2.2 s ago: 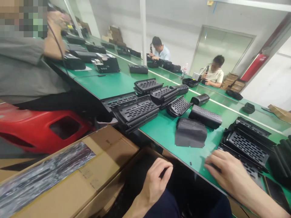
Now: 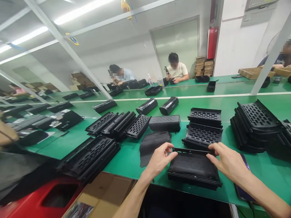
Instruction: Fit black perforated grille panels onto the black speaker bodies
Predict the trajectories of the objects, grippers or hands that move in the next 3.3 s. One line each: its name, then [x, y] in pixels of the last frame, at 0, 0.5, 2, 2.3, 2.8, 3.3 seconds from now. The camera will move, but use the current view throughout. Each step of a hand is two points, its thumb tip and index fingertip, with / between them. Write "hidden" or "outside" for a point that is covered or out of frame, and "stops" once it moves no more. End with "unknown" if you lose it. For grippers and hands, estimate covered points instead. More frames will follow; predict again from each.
black perforated grille panel: [194, 165] [193, 156] [174, 187] [173, 187] [166, 188] [145, 215]
black mesh sheet: [194, 166] [194, 157] [174, 190] [173, 190] [167, 191] [144, 217]
left hand: [176, 153]/[174, 149] [173, 143]/[170, 146] [147, 178]/[153, 169] [145, 182]/[152, 168] [134, 186]/[144, 172] [137, 181]/[155, 194]
right hand: [210, 155]/[210, 151] [207, 141]/[209, 146] [190, 169]/[193, 163] [192, 168]/[193, 162] [186, 166]/[190, 166] [152, 165]/[162, 164]

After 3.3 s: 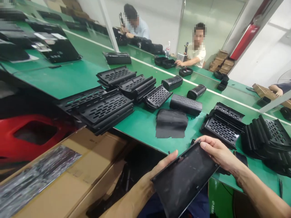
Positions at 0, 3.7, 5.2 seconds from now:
black perforated grille panel: [186, 179] [191, 148] [203, 141]
black speaker body: [172, 83] [190, 145] [193, 144]
left hand: [178, 150]/[190, 165] [159, 190]/[180, 147] [159, 161]/[166, 108]
right hand: [200, 142]/[196, 144] [190, 175]/[191, 135] [211, 175]/[222, 151]

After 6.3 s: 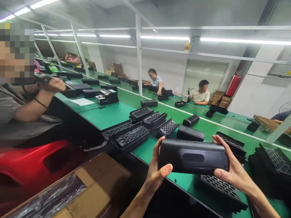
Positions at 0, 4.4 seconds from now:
black speaker body: [193, 156] [164, 112]
left hand: [170, 165]/[163, 139] [182, 160]/[182, 162]
right hand: [215, 168]/[219, 135] [224, 171]/[223, 160]

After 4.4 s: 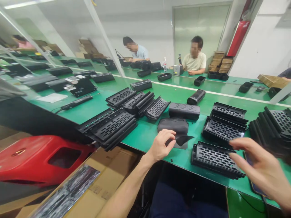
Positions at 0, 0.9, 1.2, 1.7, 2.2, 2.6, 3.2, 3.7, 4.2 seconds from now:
black perforated grille panel: [216, 159] [216, 159] [216, 159] [218, 154] [209, 155] [207, 162] [208, 164] [207, 168] [203, 168]
black mesh sheet: [181, 141] [220, 152] [218, 157] [218, 154] [211, 157] [209, 163] [210, 166] [209, 171] [206, 171]
left hand: [174, 141]/[174, 142] [213, 146]/[214, 142] [201, 142]/[200, 141] [203, 136]/[199, 137] [193, 142]/[190, 137] [189, 153]/[188, 141] [185, 157]/[187, 144] [183, 164]/[183, 148] [180, 163]/[180, 148]
right hand: [222, 150]/[221, 138] [229, 152]/[232, 152] [236, 157]/[240, 161] [235, 150]/[239, 157] [228, 150]/[235, 159] [228, 153]/[232, 162] [231, 154]/[229, 157] [231, 154]/[228, 155] [224, 151]/[223, 154]

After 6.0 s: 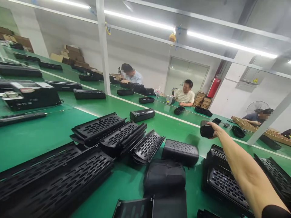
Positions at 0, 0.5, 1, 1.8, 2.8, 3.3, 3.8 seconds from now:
black speaker body: hidden [252, 131] outside outside outside outside outside

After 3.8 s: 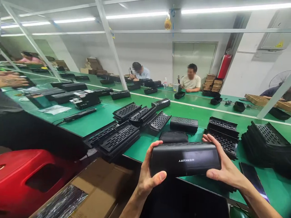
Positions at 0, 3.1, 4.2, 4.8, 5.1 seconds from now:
black speaker body: [186, 159] [147, 100] stops
black perforated grille panel: hidden [221, 168] [218, 156] [215, 166] [215, 169]
black mesh sheet: hidden [215, 161] [214, 158] [212, 169] [212, 172]
left hand: [164, 172]/[159, 142] [210, 161]/[208, 166] [202, 148]/[196, 142] [199, 157]/[196, 156] [198, 160]/[196, 158]
right hand: [209, 172]/[208, 135] [270, 171]/[268, 174] [234, 155]/[235, 161] [223, 163]/[222, 161] [226, 162]/[225, 165]

